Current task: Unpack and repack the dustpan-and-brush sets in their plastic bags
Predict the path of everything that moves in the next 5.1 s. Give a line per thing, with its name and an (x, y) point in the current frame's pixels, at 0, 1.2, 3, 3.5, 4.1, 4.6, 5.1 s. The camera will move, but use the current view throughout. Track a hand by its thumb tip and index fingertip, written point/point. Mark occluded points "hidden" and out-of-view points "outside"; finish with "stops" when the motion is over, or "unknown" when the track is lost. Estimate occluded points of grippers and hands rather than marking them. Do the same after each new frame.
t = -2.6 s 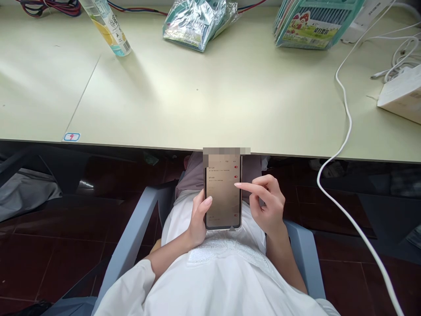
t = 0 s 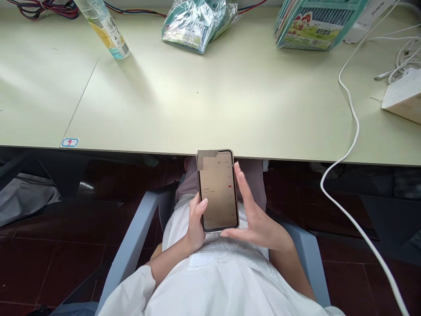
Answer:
black smartphone: (218, 191) (218, 136) (135, 53) (143, 53) stops
teal plastic dustpan: (188, 26) (188, 26) (188, 26) (199, 27) (236, 86) (228, 45) (234, 39)
small teal hand brush: (189, 22) (189, 22) (189, 22) (200, 23) (235, 79) (227, 36) (231, 30)
colorful paper label card: (183, 37) (183, 37) (183, 37) (195, 40) (240, 93) (235, 58) (247, 51)
clear plastic bag: (189, 25) (189, 25) (189, 25) (199, 25) (238, 86) (229, 46) (237, 33)
left hand: (204, 198)/(214, 191) (207, 131)/(215, 125) (171, 24)/(157, 4) (210, 65)/(218, 52) (215, 50)/(204, 41) (218, 54)/(213, 49) (223, 53)/(218, 38)
right hand: (221, 226)/(242, 173) (235, 121)/(248, 83) outside (253, 63)/(243, 62) (265, 62)/(267, 52) (241, 72)/(236, 77) (253, 58)/(248, 61)

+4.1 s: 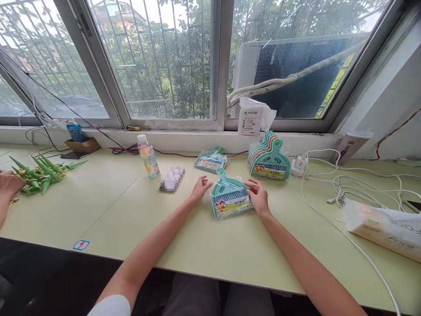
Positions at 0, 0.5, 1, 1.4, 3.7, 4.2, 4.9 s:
teal plastic dustpan: (230, 197) (221, 177) (224, 175) (229, 187) hidden (213, 198) (211, 197)
small teal hand brush: (229, 193) (220, 173) (222, 172) (226, 183) (244, 198) (246, 202) (251, 203)
colorful paper label card: (233, 205) (225, 187) (231, 186) (235, 196) (276, 194) stops
clear plastic bag: (231, 199) (221, 180) (224, 177) (228, 187) (179, 173) stops
left hand: (213, 182)/(207, 175) (214, 185)/(212, 179) (217, 187)/(214, 176) (208, 178)/(220, 185) unknown
right hand: (245, 189)/(246, 183) (229, 196)/(227, 199) (235, 191)/(234, 189) (237, 189)/(240, 188) (246, 180)/(244, 193) (245, 188)/(249, 194) (247, 192)/(249, 192)

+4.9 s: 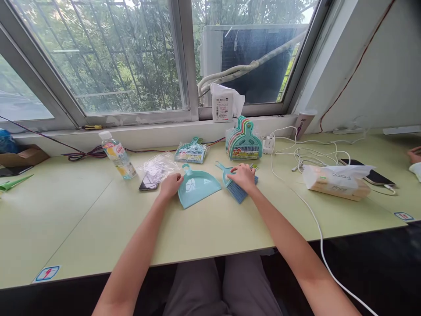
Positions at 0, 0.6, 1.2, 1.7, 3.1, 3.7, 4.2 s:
teal plastic dustpan: (197, 187) (224, 188) (223, 186) (225, 186) (195, 172) (196, 173) (205, 178)
small teal hand brush: (234, 184) (223, 188) (222, 186) (224, 186) (193, 170) (195, 171) (204, 176)
colorful paper label card: (253, 167) (253, 167) (253, 167) (253, 167) (231, 171) (226, 175) (219, 168)
left hand: (183, 177)/(181, 184) (199, 186)/(205, 179) (197, 186)/(206, 182) (199, 187)/(209, 185) (191, 174)/(189, 170) (196, 177)/(193, 172) (205, 181)/(203, 174)
right hand: (229, 176)/(231, 175) (215, 184)/(217, 183) (213, 185)/(213, 183) (214, 185)/(214, 184) (220, 181)/(220, 170) (219, 183)/(219, 173) (226, 166)/(224, 160)

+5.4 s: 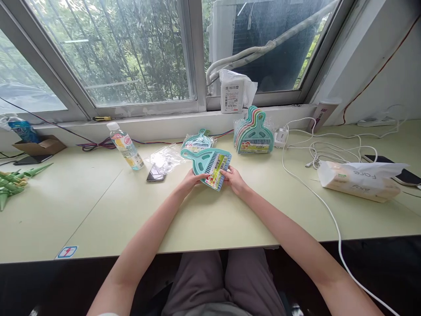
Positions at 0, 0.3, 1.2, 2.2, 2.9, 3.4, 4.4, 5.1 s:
teal plastic dustpan: (211, 167) (220, 163) (221, 166) (213, 169) (212, 172) (215, 162) (220, 158) (216, 162)
small teal hand brush: (209, 164) (217, 160) (218, 164) (211, 167) (209, 170) (212, 160) (217, 155) (213, 159)
colorful paper label card: (216, 171) (224, 168) (224, 170) (218, 171) (214, 175) (218, 167) (223, 166) (220, 169)
clear plastic bag: (166, 159) (163, 158) (180, 164) (185, 167) (188, 164) (199, 145) (206, 146) (201, 151)
left hand: (209, 175)/(207, 168) (184, 165)/(185, 157) (189, 170)/(190, 164) (190, 168)/(197, 161) (195, 169)/(202, 161) (191, 158)/(193, 157) (211, 170)/(208, 159) (215, 174)/(209, 165)
right hand: (219, 170)/(219, 167) (225, 166)/(227, 164) (228, 168)/(229, 165) (222, 170)/(222, 166) (217, 172)/(217, 169) (223, 167)/(221, 165) stops

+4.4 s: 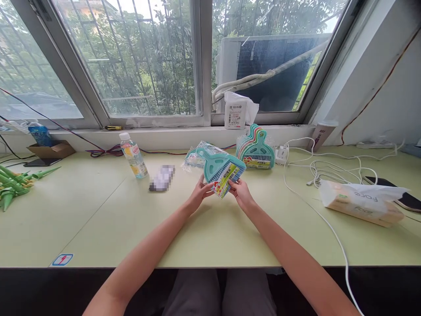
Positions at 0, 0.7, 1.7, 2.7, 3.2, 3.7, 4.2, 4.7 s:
clear plastic bag: (210, 160) (207, 163) (223, 163) stops
left hand: (214, 182)/(212, 171) (218, 187)/(212, 178) (221, 189)/(217, 179) (219, 185)/(214, 176) (219, 187)/(219, 180) (221, 189)/(219, 183) (217, 186)/(215, 180) (223, 195)/(229, 193)
right hand: (226, 179)/(228, 177) (226, 181)/(226, 178) (236, 175)/(237, 173) (229, 178)/(233, 172) (229, 178)/(233, 174) (235, 173)/(234, 175) (230, 175)/(230, 173) (226, 179)/(228, 175)

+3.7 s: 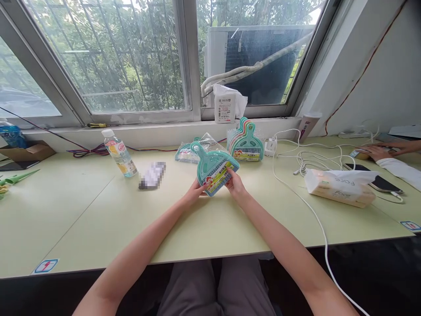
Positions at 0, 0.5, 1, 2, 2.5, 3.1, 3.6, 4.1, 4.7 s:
teal plastic dustpan: (216, 169) (213, 168) (212, 165) (211, 166) (211, 166) (211, 166) (210, 165) (200, 164) (202, 171)
small teal hand brush: (214, 167) (211, 164) (210, 162) (209, 163) (209, 163) (209, 162) (208, 162) (198, 161) (201, 168)
colorful paper label card: (219, 176) (216, 174) (215, 170) (214, 171) (213, 171) (213, 173) (213, 172) (204, 169) (205, 176)
clear plastic bag: (213, 159) (210, 157) (210, 158) (211, 170) (210, 170) (211, 169) (210, 170) (200, 167) (202, 171)
left hand: (211, 183)/(209, 178) (208, 180)/(206, 175) (213, 189)/(220, 187) (205, 176)/(202, 171) (207, 178)/(203, 174) (205, 177)/(202, 170) (205, 178)/(202, 170) (197, 175)/(194, 168) (197, 178)/(199, 175)
right hand: (225, 167)/(224, 168) (220, 169)/(220, 167) (216, 173)/(219, 169) (215, 175)/(219, 171) (216, 176)/(218, 170) (216, 175)/(218, 170) (216, 174)/(217, 170) (223, 169)/(221, 167) (221, 171)/(217, 170)

